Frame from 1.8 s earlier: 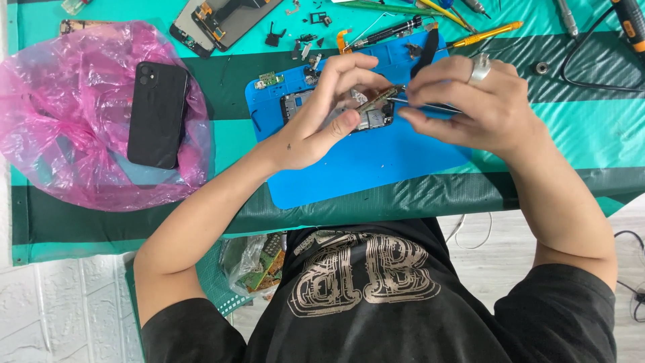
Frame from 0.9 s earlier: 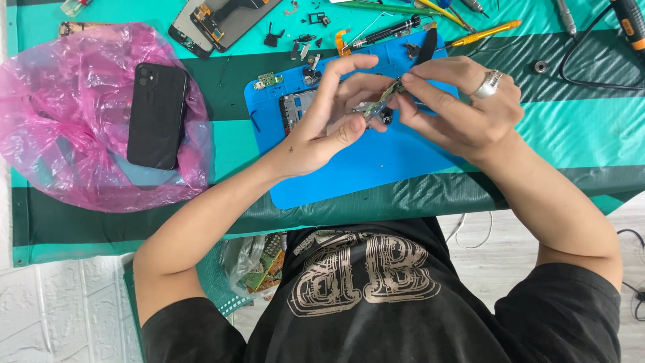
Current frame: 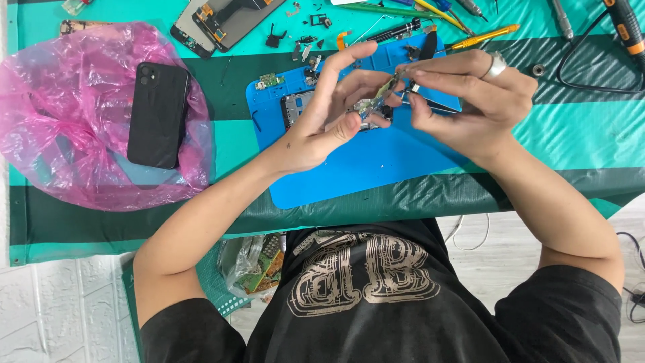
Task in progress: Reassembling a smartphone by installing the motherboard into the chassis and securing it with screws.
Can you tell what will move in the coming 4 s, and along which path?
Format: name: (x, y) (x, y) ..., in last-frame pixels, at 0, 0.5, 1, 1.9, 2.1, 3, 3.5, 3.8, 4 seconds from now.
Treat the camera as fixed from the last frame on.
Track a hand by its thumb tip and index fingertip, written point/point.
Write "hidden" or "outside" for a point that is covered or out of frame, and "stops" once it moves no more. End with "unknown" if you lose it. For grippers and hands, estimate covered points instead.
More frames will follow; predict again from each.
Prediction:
green phone motherboard: (377, 98) (269, 20) (283, 24) (360, 87) (361, 90) (363, 89) (367, 91) (364, 89) (330, 55)
left hand: (357, 117)/(370, 50) (250, 25)/outside (260, 36)/outside (336, 100)/(368, 71) (341, 105)/(368, 74) (348, 103)/(371, 67) (352, 106)/(374, 72) (341, 97)/(369, 64) (316, 66)/(335, 39)
right hand: (407, 84)/(414, 78) (384, 70)/(383, 59) (337, 67)/(331, 63) (378, 75)/(387, 73) (377, 78)/(384, 77) (384, 70)/(389, 73) (389, 76)/(396, 78) (392, 82)/(398, 81) (396, 54)/(404, 60)

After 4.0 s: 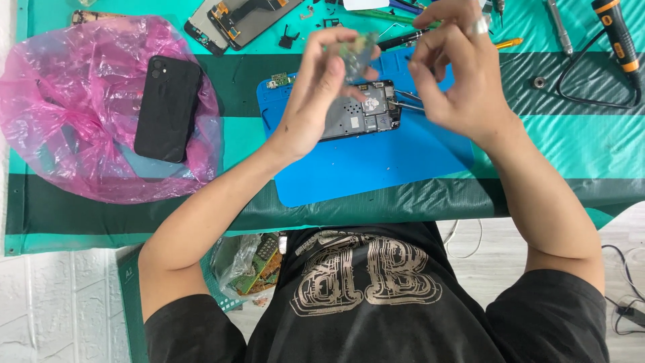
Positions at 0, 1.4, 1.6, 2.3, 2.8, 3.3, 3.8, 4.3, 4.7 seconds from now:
green phone motherboard: (352, 56) (362, 89) (364, 88) (356, 70) (369, 92) (354, 127) (345, 116) (338, 112) (333, 110)
metal tweezers: (413, 102) (424, 108) (430, 101) (434, 87) (443, 77) (423, 97) (377, 119) (382, 114) (386, 113)
left hand: (340, 65)/(356, 42) (333, 65)/(372, 54) (334, 69)/(373, 54) (379, 99)/(330, 51) (329, 53)/(371, 58) (330, 65)/(392, 78) (303, 60)/(381, 95) (296, 59)/(374, 94) (288, 61)/(370, 89)
right hand: (412, 60)/(420, 66) (422, 116)/(417, 101) (425, 108)/(421, 94) (382, 102)/(391, 100) (402, 90)/(411, 97) (379, 116)/(384, 112) (375, 132)/(376, 102) (363, 129)/(368, 114) (382, 119)/(385, 96)

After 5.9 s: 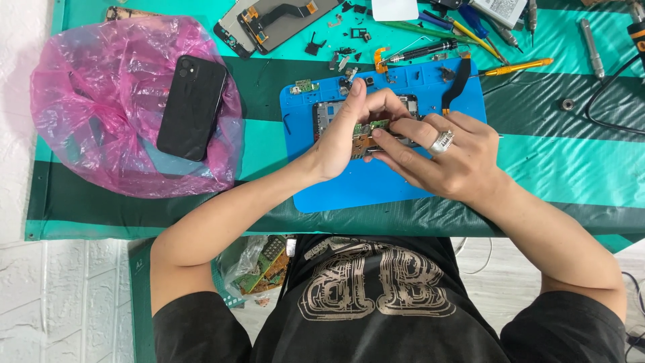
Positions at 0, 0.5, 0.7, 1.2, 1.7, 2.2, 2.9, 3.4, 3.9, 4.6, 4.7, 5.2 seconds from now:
green phone motherboard: (370, 139) (369, 139) (369, 140) (370, 141) (344, 92) (356, 102) (371, 134) (382, 95) (401, 105) (418, 114) (416, 114) (410, 117)
metal tweezers: (377, 150) (376, 150) (376, 151) (376, 152) (466, 83) (458, 125) stops
silver screwdriver with red cap: (532, 15) (532, 15) (532, 15) (532, 15) (532, 15) (532, 15) outside (523, 37) (508, 60) (534, 80) (527, 88) (515, 94)
left hand: (358, 87)/(404, 129) (359, 86)/(405, 129) (359, 88)/(405, 129) (361, 87)/(399, 132) (315, 53)/(368, 70) (327, 57)/(378, 66) (385, 82)/(386, 118) (386, 116)/(393, 76) (403, 123)/(406, 66) (404, 135)/(410, 78) (402, 133)/(406, 81) (396, 134)/(402, 85)
right hand: (371, 155)/(376, 134) (372, 155)/(377, 136) (371, 155)/(376, 137) (373, 158)/(376, 138) (445, 81)/(455, 69) (529, 31)/(525, 31) outside (482, 57)/(480, 43) (469, 76)/(454, 75) (483, 97)/(471, 89) (480, 101)/(469, 93) (470, 106)/(457, 94)

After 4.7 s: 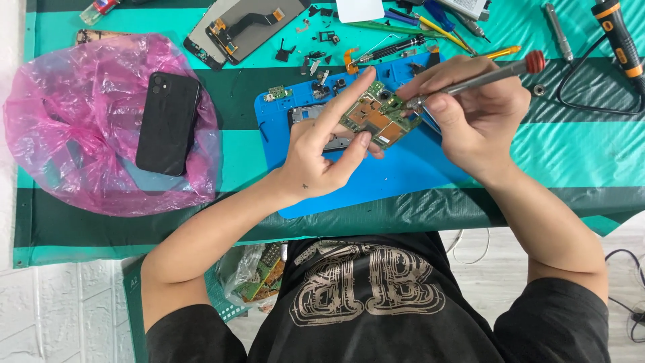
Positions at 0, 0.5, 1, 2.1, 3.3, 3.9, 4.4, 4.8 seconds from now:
silver screwdriver with red cap: (472, 84) (462, 90) (457, 81) (456, 79) (454, 68) (456, 73) (459, 76) (451, 71)
right hand: (436, 98)/(429, 90) (427, 104)/(418, 92) (421, 96)/(409, 91) (425, 94)/(410, 89) (426, 86)/(416, 76) (425, 89)/(414, 83) (429, 90)/(417, 92) (425, 85)/(413, 81)

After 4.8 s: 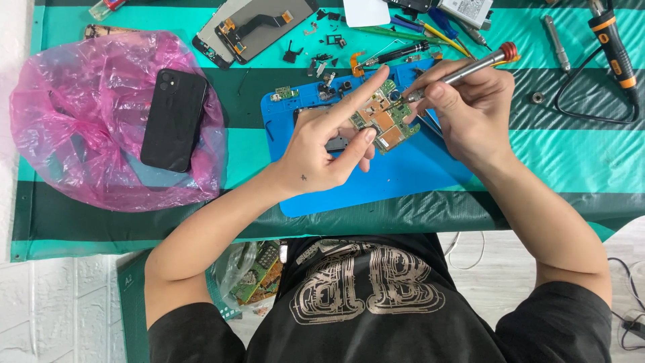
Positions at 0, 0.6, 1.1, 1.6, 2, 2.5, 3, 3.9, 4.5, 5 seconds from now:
silver screwdriver with red cap: (459, 75) (462, 78) (464, 79) (459, 82) (465, 86) (459, 88) (458, 86) (460, 89) (458, 83) (455, 86)
right hand: (431, 89)/(418, 85) (430, 94)/(419, 92) (432, 93)/(419, 88) (426, 99)/(415, 97) (433, 99)/(421, 95) (423, 103)/(416, 97) (422, 103)/(416, 98) (421, 102)/(415, 100) (427, 96)/(417, 93) (417, 103)/(414, 94)

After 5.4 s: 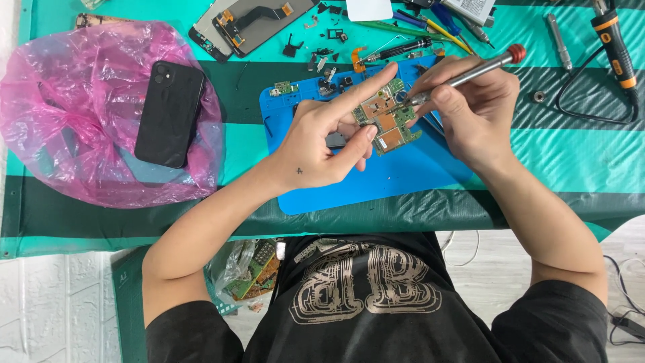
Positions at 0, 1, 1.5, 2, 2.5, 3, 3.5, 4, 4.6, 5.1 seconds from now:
green phone motherboard: (387, 117) (391, 121) (390, 121) (390, 123) (391, 122) (388, 123) (387, 121) (377, 99) (378, 112) (380, 124)
silver screwdriver with red cap: (465, 77) (467, 82) (470, 81) (467, 83) (467, 83) (463, 87) (464, 84) (479, 94) (407, 169) (399, 170)
left hand: (377, 128)/(390, 72) (381, 132)/(395, 81) (379, 133)/(393, 78) (381, 135)/(397, 83) (381, 135)/(395, 80) (379, 133)/(394, 80) (376, 130)/(393, 79) (372, 119)/(368, 70) (381, 133)/(384, 89) (381, 145)/(393, 98)
right hand: (437, 92)/(424, 85) (435, 94)/(426, 94) (440, 96)/(427, 90) (435, 96)/(425, 97) (436, 95)/(424, 93) (430, 100)/(421, 100) (436, 97)/(423, 93) (459, 84)/(439, 105) (392, 127)/(395, 113) (390, 133)/(401, 130)

